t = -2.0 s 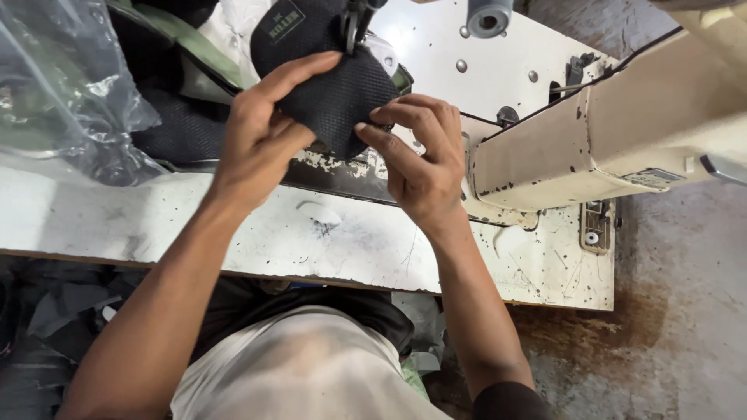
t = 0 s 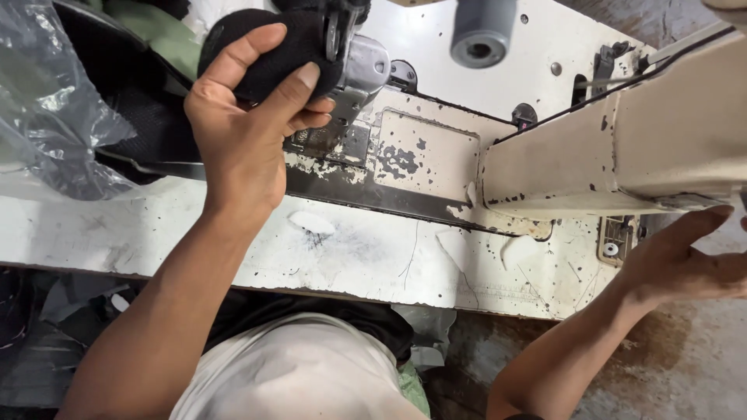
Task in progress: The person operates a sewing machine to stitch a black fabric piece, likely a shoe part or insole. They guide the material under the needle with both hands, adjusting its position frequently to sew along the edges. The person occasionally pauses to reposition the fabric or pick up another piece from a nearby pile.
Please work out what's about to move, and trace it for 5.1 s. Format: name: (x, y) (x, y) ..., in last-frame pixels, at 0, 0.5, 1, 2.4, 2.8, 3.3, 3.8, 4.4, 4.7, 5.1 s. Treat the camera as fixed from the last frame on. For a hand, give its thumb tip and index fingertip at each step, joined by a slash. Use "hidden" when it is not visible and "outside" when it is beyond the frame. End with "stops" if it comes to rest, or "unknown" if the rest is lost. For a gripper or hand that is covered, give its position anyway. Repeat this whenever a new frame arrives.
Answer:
black shoe tongue with green lining: (274, 56) (258, 69) (281, 105) outside (273, 46) stops
black shoe tongue with green lining: hidden hidden hidden hidden hidden (336, 180) (388, 176) (320, 203) (320, 211) (305, 201)
black shoe tongue with green lining: hidden hidden hidden hidden hidden (240, 145) (222, 151) (218, 156) stops
left hand: (309, 73)/(288, 34) (232, 70)/(210, 38) (284, 119)/(279, 98) outside/(338, 6) (136, 38)/(123, 17) (283, 218)/(300, 198) (277, 193)/(257, 173) (264, 194)/(273, 147) (263, 215)/(276, 184) (314, 194)/(295, 175)

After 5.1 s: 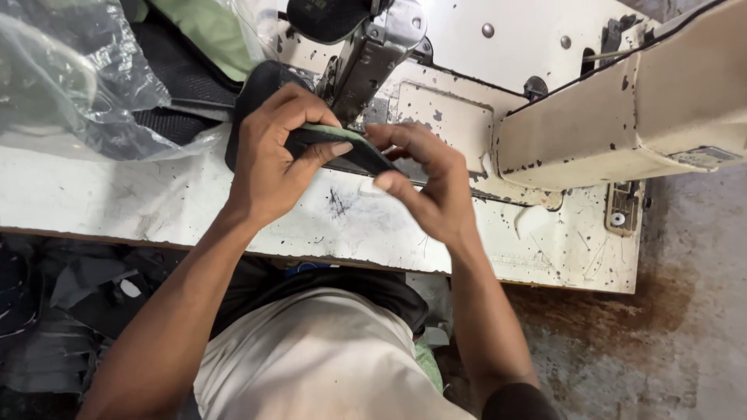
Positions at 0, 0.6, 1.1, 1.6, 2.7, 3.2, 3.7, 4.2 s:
black shoe tongue with green lining: (344, 152) (363, 76) (345, 27) (332, 5) (323, 2) outside (330, 3) outside
metal sewing machine lever: outside outside outside hidden outside (734, 161) outside (693, 169)
left hand: (349, 147)/(333, 128) (353, 3)/outside (358, 31)/outside (334, 49)/(338, 11) (348, 36)/(343, 12) (296, 11)/outside (333, 49)/(317, 20) (364, 7)/outside
right hand: (367, 177)/(373, 132) (397, 25)/(400, 22) (390, 8)/(406, 23) unknown

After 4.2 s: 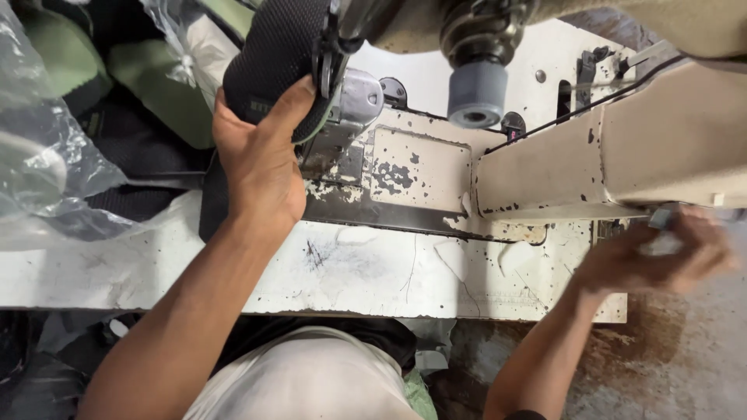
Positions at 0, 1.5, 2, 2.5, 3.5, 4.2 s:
black shoe tongue with green lining: (280, 64) (255, 124) hidden hidden hidden hidden
black shoe tongue with green lining: (215, 198) (293, 246) (306, 173) (272, 105) (276, 80) (261, 89)
metal sewing machine lever: (665, 217) hidden outside outside (725, 199) (714, 193)
left hand: (312, 84)/(285, 53) (310, 240)/(289, 213) (297, 95)/(290, 90) (309, 139)/(300, 101) (284, 75)/(293, 52) (298, 103)/(285, 67)
right hand: (697, 224)/(712, 215) (331, 240)/(326, 220) (342, 116)/(347, 112) (342, 91)/(352, 99) (695, 207)/(722, 203) (695, 200)/(719, 190)

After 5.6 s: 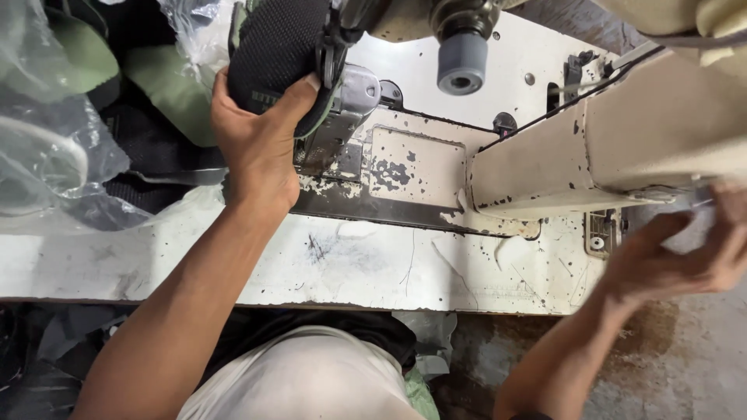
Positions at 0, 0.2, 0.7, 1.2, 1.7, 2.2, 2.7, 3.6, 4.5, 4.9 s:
black shoe tongue with green lining: (280, 64) (279, 66) (318, 62) (268, 101) (268, 101) (268, 101) hidden hidden hidden hidden
black shoe tongue with green lining: (173, 91) (173, 91) (173, 91) (160, 125) (309, 237) (307, 217) (297, 131) (294, 79) (259, 82) (274, 59)
metal sewing machine lever: (703, 194) (723, 193) (723, 193) (723, 193) (723, 193) (723, 193) (723, 193) (671, 201) (703, 188) (677, 202)
left hand: (313, 81)/(272, 54) (313, 80)/(261, 46) (305, 30)/(300, 44) (180, 140)/(95, 104) (300, 241)/(288, 210) (313, 181)/(296, 165) (297, 62)/(281, 55) (296, 116)/(303, 82) (307, 112)/(299, 90) (248, 69)/(214, 44)
right hand: (697, 211)/(705, 191) (615, 212)/(620, 198) (368, 280)/(357, 271) (287, 299)/(276, 279) (322, 246)/(336, 204) (343, 187)/(341, 182) (329, 89)/(347, 100) (661, 205)/(692, 199) (688, 199)/(700, 201) (683, 204)/(697, 200)

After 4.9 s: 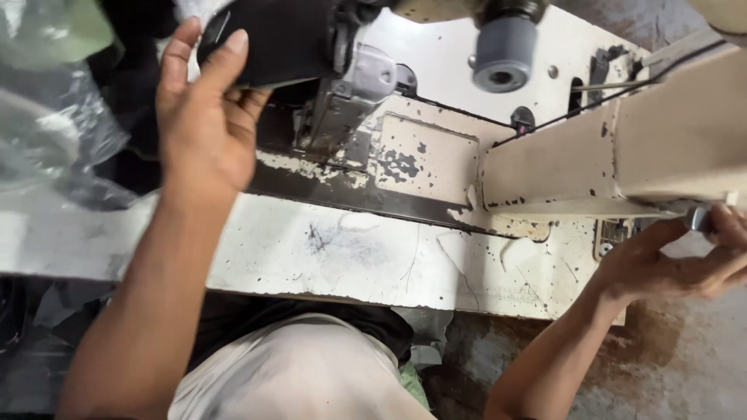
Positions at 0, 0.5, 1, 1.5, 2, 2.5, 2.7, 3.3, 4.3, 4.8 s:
black shoe tongue with green lining: (271, 42) (266, 90) (291, 61) (278, 48) (281, 73) (281, 73) (281, 73) (281, 73) hidden hidden
black shoe tongue with green lining: (138, 117) (138, 117) (138, 117) (138, 117) (140, 113) (302, 226) (303, 240) (305, 175) (288, 89) (300, 85)
metal sewing machine lever: (699, 218) (741, 185) (692, 220) hidden hidden hidden hidden outside outside (674, 218)
left hand: (242, 53)/(204, 21) (286, 133)/(273, 110) (325, 89)/(311, 68) (305, 78)/(277, 71) (134, 143)/(125, 110) (249, 264)/(246, 224) (298, 248)/(281, 211) (323, 149)/(287, 139) (315, 122)/(310, 92) (301, 102)/(303, 71)
right hand: (704, 219)/(720, 215) (712, 201)/(727, 209) (729, 224)/(715, 213) (338, 98)/(333, 79) (386, 148)/(373, 133) (314, 247)/(314, 225) (316, 260)/(312, 230) (348, 145)/(354, 145) (358, 99)/(372, 100) (671, 222)/(709, 217)

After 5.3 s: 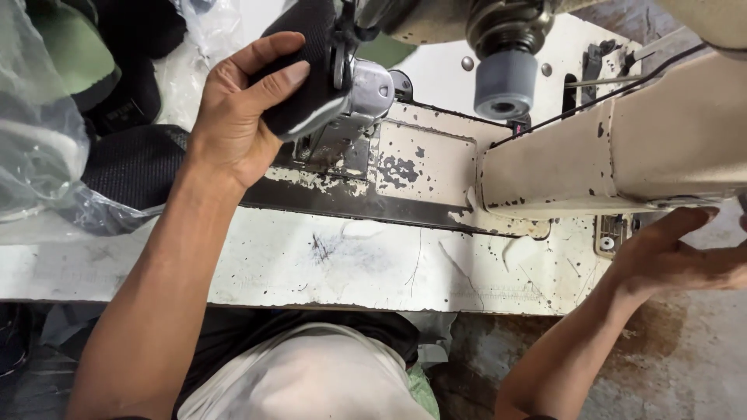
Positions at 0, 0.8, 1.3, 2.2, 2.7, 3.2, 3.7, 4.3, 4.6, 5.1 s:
black shoe tongue with green lining: (303, 70) (280, 52) (274, 125) (267, 66) (271, 73) (271, 73) (271, 73) (271, 73) hidden hidden
black shoe tongue with green lining: (134, 166) (134, 166) (134, 166) (134, 166) (147, 152) (183, 154) (317, 238) (325, 171) (298, 142) (290, 118)
metal sewing machine lever: (742, 204) (731, 225) outside outside stops
left hand: (301, 76)/(302, 46) (249, 58)/(204, 16) (274, 134)/(264, 101) (296, 56)/(264, 7) (218, 172)/(143, 114) (220, 188)/(186, 114) (321, 241)/(302, 194) (328, 108)/(304, 99) (299, 53)/(289, 46) (346, 155)/(337, 125)
right hand: (713, 210)/(746, 211) (712, 220)/(739, 212) (720, 212)/outside (719, 226)/(740, 206) (348, 282)/(337, 271) (281, 288)/(268, 262) (324, 245)/(340, 205) (367, 127)/(369, 125) (338, 84)/(357, 98) (364, 72)/(377, 99)

